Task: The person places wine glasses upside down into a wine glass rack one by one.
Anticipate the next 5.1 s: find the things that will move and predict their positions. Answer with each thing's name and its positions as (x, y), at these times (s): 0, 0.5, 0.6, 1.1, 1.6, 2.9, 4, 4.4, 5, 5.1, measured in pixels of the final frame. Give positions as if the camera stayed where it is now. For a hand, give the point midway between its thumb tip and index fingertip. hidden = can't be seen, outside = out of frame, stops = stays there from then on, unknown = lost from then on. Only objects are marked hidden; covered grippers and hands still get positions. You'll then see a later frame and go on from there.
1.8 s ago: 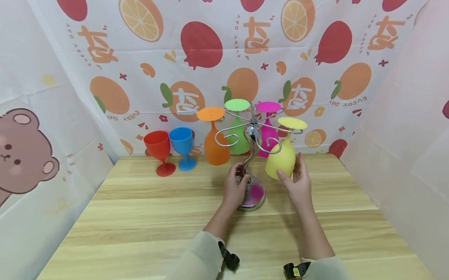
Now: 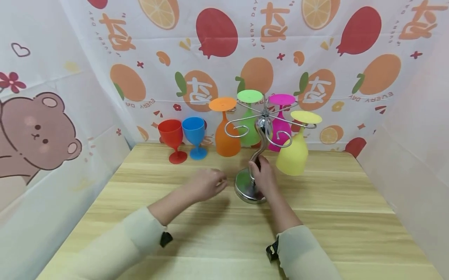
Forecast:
red plastic wine glass: (173, 137) (176, 138) (176, 138) (178, 138) (177, 139) (180, 159) (204, 159) (210, 162) (226, 169) (228, 169)
left hand: (215, 184) (170, 135) (167, 131) (169, 127) (167, 128) (167, 141) (193, 148) (200, 150) (214, 156) (216, 156)
right hand: (240, 161) (241, 160) (240, 161) (240, 161) (240, 161) (238, 161) (238, 168) (228, 175) (216, 170) (214, 171)

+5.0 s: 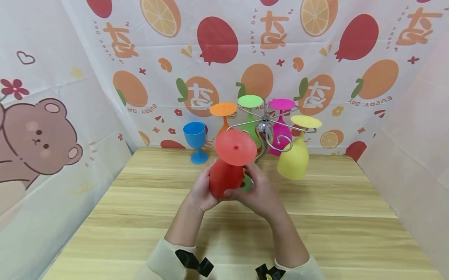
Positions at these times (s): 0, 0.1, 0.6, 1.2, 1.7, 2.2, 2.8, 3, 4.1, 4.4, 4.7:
red plastic wine glass: (228, 173) (230, 173) (235, 172) (245, 171) (247, 173) (269, 176) (285, 172) (285, 170) (283, 165) (280, 164) (276, 163)
left hand: (216, 160) (217, 160) (217, 160) (227, 164) (229, 167) (248, 176) (268, 176) (267, 174) (258, 166) stops
right hand: (218, 174) (216, 175) (223, 173) (233, 173) (236, 174) (260, 179) (278, 173) (278, 171) (281, 167) (278, 164) (275, 164)

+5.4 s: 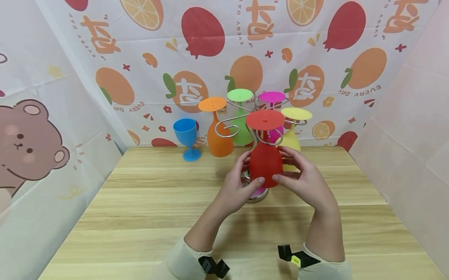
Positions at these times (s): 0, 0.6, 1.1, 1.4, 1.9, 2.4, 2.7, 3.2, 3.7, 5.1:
left hand: (248, 165) (249, 165) (248, 167) (247, 170) (246, 168) (245, 166) (245, 166) (244, 167) (243, 167) (182, 125)
right hand: (264, 162) (264, 163) (261, 164) (259, 166) (258, 164) (256, 157) (253, 156) stops

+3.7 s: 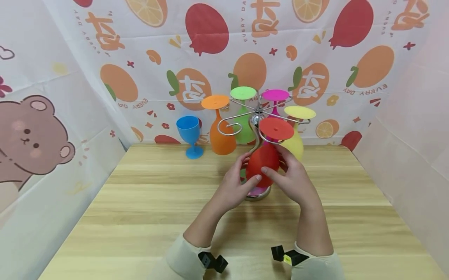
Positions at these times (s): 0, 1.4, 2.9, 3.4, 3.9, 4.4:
blue plastic wine glass: (189, 133) (195, 133) (185, 150) (196, 175) (205, 172) (195, 156)
left hand: (245, 166) (185, 123) (177, 138) (185, 158) (198, 159) (186, 146)
right hand: (255, 155) (256, 152) (256, 153) (255, 153) (257, 152) (264, 148)

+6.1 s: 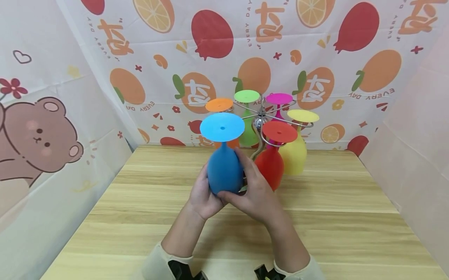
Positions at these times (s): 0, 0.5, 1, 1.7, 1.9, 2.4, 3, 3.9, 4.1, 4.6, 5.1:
blue plastic wine glass: (224, 165) (232, 158) (235, 156) (238, 154) (237, 153) (234, 154) (229, 156) (232, 161) stops
left hand: (209, 157) (207, 155) (212, 157) (215, 158) (213, 157) (212, 156) (209, 156) (216, 160) stops
right hand: (215, 173) (223, 165) (226, 162) (227, 161) (228, 161) (226, 159) (222, 165) stops

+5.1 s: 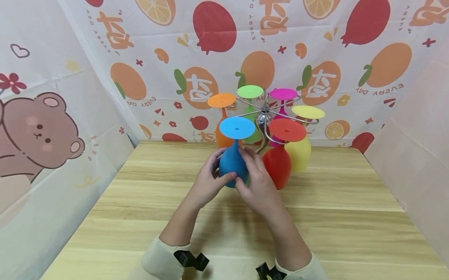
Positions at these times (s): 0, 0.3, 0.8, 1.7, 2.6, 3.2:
right hand: (224, 165) (222, 164) (222, 162) (229, 161) (277, 148) (263, 151)

